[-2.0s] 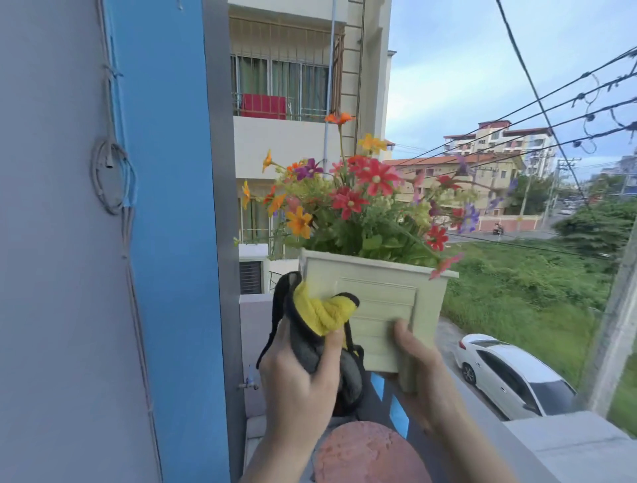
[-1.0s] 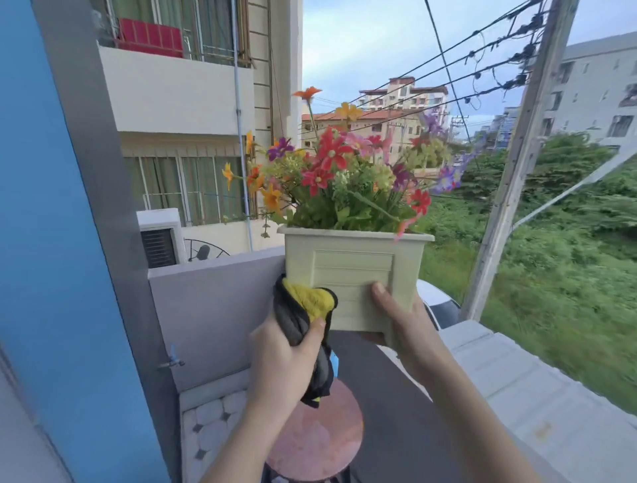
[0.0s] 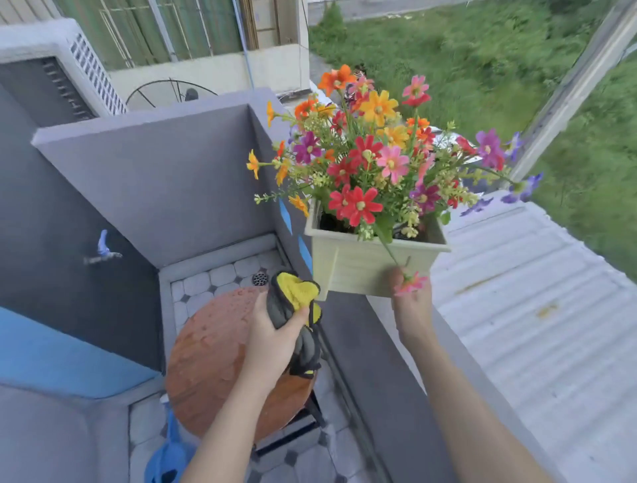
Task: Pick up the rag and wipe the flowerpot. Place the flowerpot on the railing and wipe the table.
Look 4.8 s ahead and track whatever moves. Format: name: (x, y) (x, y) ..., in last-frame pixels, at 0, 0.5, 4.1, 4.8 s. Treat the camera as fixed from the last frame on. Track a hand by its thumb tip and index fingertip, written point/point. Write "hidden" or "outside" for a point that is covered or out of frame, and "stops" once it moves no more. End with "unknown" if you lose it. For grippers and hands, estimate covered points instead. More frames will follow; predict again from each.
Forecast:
cream flowerpot with colorful flowers: (376, 219) (371, 231) hidden (362, 245)
yellow and gray rag: (297, 317) (265, 333) (186, 346) (180, 404)
left hand: (309, 306)/(298, 293) (274, 318)/(263, 301) (197, 331)/(168, 333) (191, 391)/(157, 392)
right hand: (387, 270)/(399, 279) (389, 283)/(389, 274) unknown

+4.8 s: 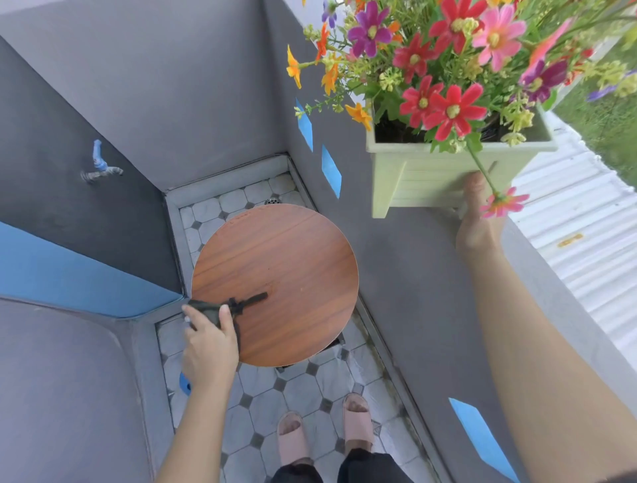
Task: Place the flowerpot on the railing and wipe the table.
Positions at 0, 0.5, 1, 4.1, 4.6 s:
cream flowerpot with colorful flowers: (453, 124) (466, 121) (466, 126) (469, 114) (289, 202)
yellow and gray rag: (214, 321) (325, 334) (333, 311) (309, 337) (190, 290)
left hand: (225, 309)/(188, 309) (335, 304)/(315, 312) (336, 333)/(343, 315) (305, 345)/(314, 333) (183, 284)/(179, 275)
right hand: (477, 170)/(473, 172) (475, 178)/(464, 177) (481, 166)/(465, 174) (480, 159)/(467, 157) (339, 223)/(346, 197)

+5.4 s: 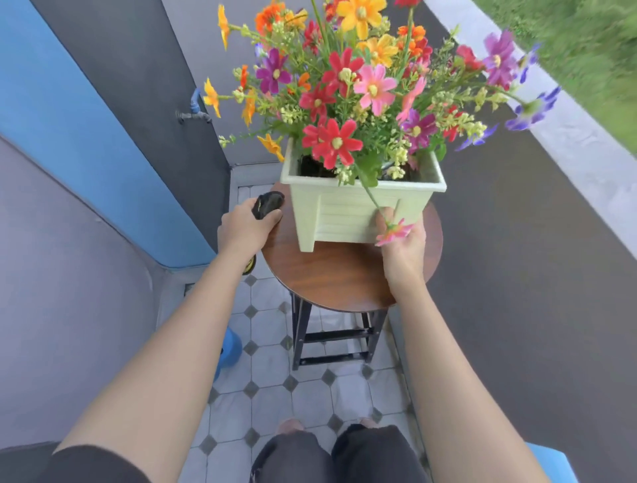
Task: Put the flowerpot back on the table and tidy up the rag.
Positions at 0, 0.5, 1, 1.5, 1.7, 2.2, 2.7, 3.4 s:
cream flowerpot with colorful flowers: (361, 159) (354, 179) (353, 167) (353, 146) stops
yellow and gray rag: (259, 219) (261, 216) (237, 237) (57, 226) outside outside hidden outside
left hand: (277, 205)/(266, 201) (277, 207)/(268, 205) (251, 217)/(252, 221) (53, 177)/(39, 191) outside outside unknown
right hand: (379, 212)/(384, 206) (373, 222)/(378, 220) (382, 257)/(406, 234) (117, 243)/(125, 230) outside outside unknown

